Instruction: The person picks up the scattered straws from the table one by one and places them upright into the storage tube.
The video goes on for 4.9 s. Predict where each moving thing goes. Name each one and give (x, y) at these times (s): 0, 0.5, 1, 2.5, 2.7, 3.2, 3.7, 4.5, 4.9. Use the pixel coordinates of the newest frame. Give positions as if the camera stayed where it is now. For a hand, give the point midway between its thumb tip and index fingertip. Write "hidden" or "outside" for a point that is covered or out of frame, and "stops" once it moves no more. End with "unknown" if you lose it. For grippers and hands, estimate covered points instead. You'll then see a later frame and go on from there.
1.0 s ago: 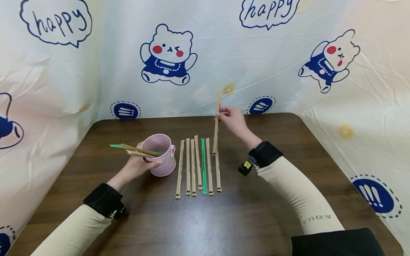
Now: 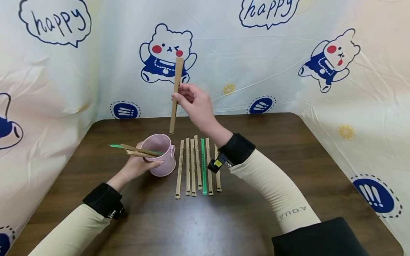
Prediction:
brown paper-wrapped straw: (176, 96) (157, 122) (161, 133) hidden hidden hidden hidden hidden hidden
brown paper-wrapped straw: (218, 169) (218, 169) (218, 169) (218, 169) (218, 169) (216, 164) (220, 162) (221, 159) (221, 152)
right hand: (168, 93) (150, 120) (156, 136) (215, 135) (216, 146) (212, 154) (212, 152) (213, 149) (213, 143)

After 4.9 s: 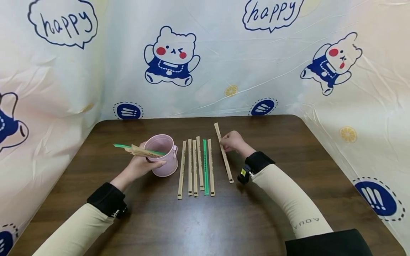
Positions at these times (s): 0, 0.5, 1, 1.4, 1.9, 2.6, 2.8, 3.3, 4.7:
brown paper-wrapped straw: (224, 153) (222, 135) (223, 124) (215, 105) (193, 101) (175, 110) (170, 122) (163, 135) hidden
right hand: (215, 144) (216, 125) (216, 113) (209, 98) (187, 96) (166, 109) (162, 119) (159, 139) (205, 134)

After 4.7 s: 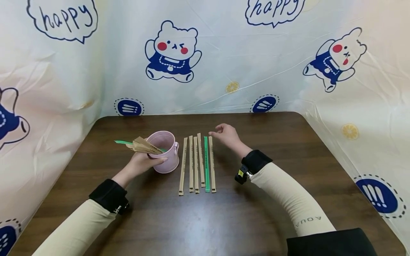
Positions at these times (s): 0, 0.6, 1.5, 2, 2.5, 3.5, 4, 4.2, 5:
brown paper-wrapped straw: (212, 164) (212, 164) (214, 163) (223, 159) (219, 155) (208, 128) (203, 111) (202, 104) (178, 98)
right hand: (207, 131) (210, 149) (207, 153) (210, 148) (211, 141) (201, 116) (198, 101) (197, 95) (173, 96)

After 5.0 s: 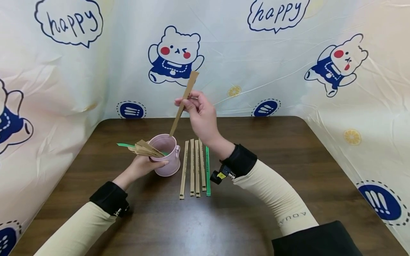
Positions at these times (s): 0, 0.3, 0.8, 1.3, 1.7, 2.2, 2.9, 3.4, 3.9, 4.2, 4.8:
brown paper-wrapped straw: (183, 104) (169, 126) (166, 140) hidden hidden hidden hidden hidden hidden hidden hidden
green wrapped straw: (208, 169) (208, 169) (208, 169) (208, 169) (208, 169) (208, 169) (208, 168) (212, 167) (216, 164) (216, 163) (214, 147)
right hand: (176, 100) (161, 122) (161, 141) (160, 150) (173, 136) (191, 140) (204, 152) (204, 151) (206, 149) (207, 148) (207, 132)

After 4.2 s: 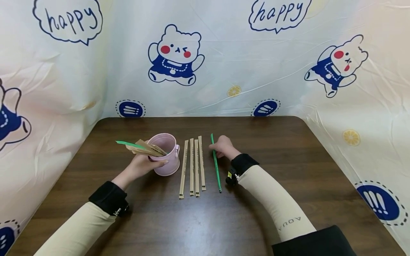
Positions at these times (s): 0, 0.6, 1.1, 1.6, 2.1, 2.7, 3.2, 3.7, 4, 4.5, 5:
green wrapped straw: (216, 163) (214, 147) (213, 125) (200, 102) (176, 114) (168, 135) (165, 137) (146, 148) stops
right hand: (207, 148) (207, 132) (208, 112) (197, 93) (171, 109) (162, 136) (161, 138) (181, 137) (197, 144) (201, 156) (199, 154)

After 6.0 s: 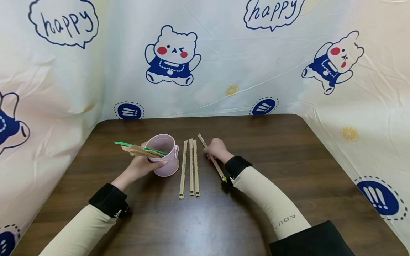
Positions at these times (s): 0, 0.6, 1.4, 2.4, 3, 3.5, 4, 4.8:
brown paper-wrapped straw: (212, 157) (211, 154) (213, 117) (181, 101) (166, 122) (165, 131) (163, 134) (153, 140)
right hand: (200, 153) (202, 147) (206, 112) (172, 102) (159, 127) (160, 139) (159, 143) (177, 121)

